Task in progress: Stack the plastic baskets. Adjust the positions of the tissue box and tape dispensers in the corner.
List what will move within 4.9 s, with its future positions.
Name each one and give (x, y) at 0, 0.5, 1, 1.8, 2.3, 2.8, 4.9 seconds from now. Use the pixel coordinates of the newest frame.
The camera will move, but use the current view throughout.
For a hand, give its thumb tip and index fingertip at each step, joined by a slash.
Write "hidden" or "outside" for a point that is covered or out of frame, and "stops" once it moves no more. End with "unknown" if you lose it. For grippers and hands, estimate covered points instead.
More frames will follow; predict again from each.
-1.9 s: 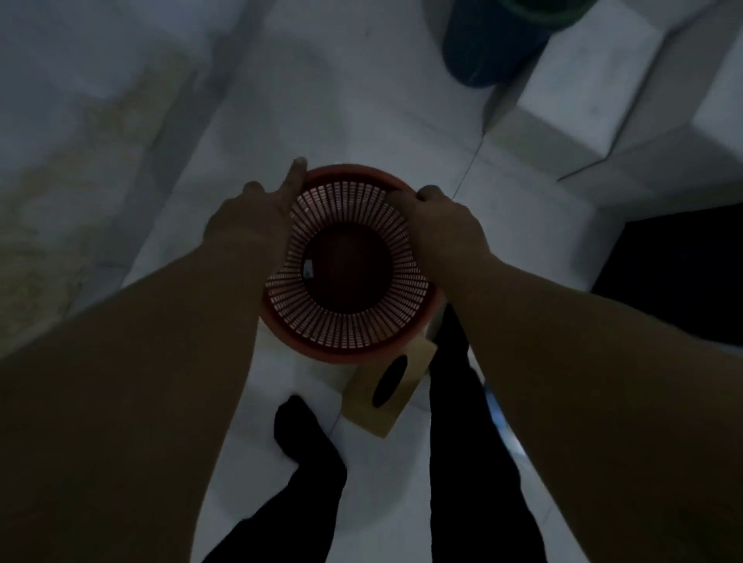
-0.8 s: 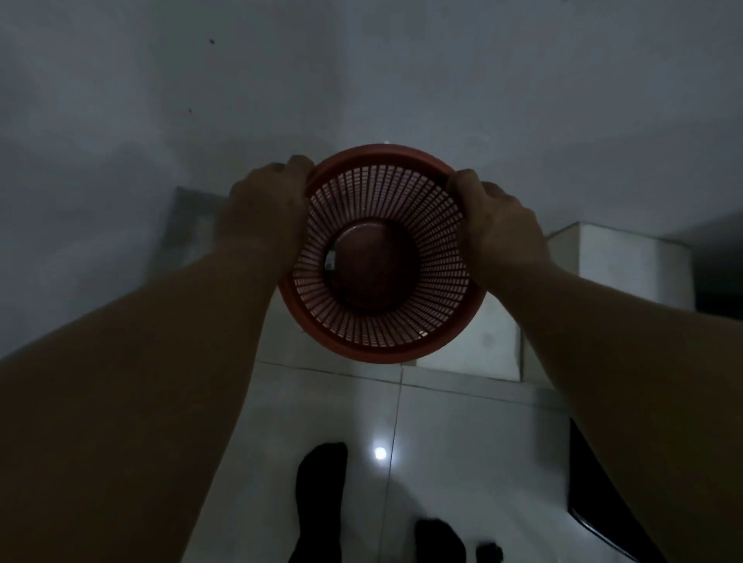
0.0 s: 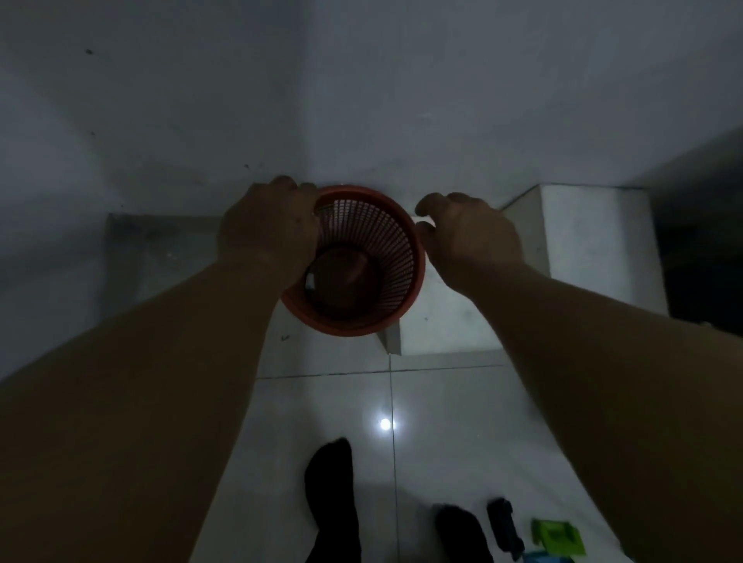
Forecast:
left hand: (316, 210)/(312, 194) (461, 337)/(453, 312) outside outside outside outside unknown
right hand: (422, 215)/(425, 207) (517, 337)/(513, 329) outside outside outside outside/(569, 539) unknown

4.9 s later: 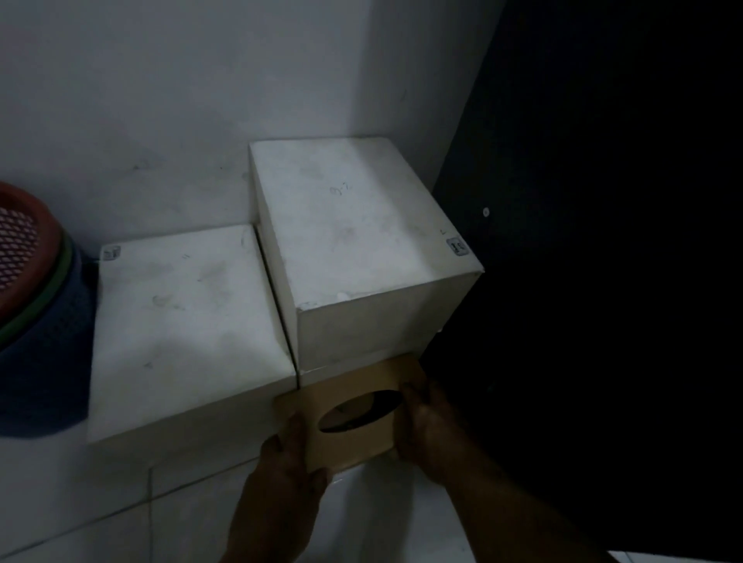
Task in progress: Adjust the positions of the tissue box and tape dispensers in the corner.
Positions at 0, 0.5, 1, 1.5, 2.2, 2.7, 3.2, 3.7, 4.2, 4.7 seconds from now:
blue and cream hole punch: outside outside outside outside outside outside outside (257, 506) (252, 506) (264, 482)

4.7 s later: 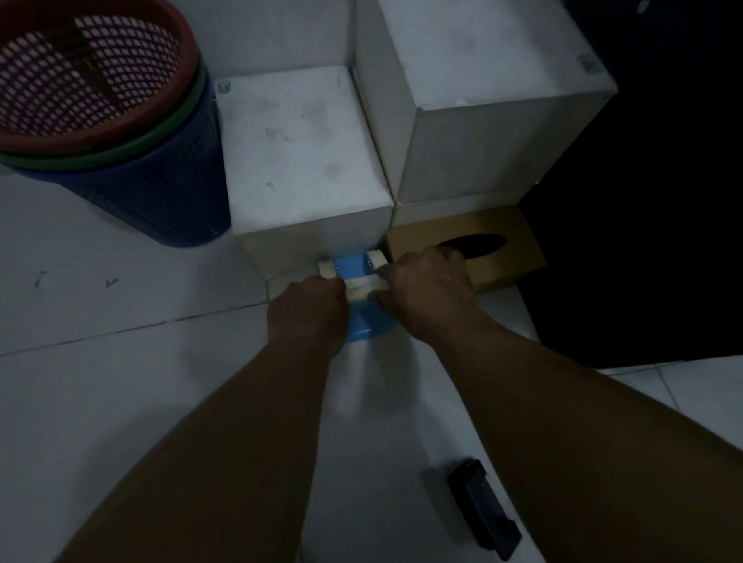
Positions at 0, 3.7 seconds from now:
small black hole punch: (483, 507) (500, 306)
left hand: (345, 297)/(338, 274) (479, 328)/(470, 311)
right hand: (371, 289)/(388, 277) (517, 354)/(510, 340)

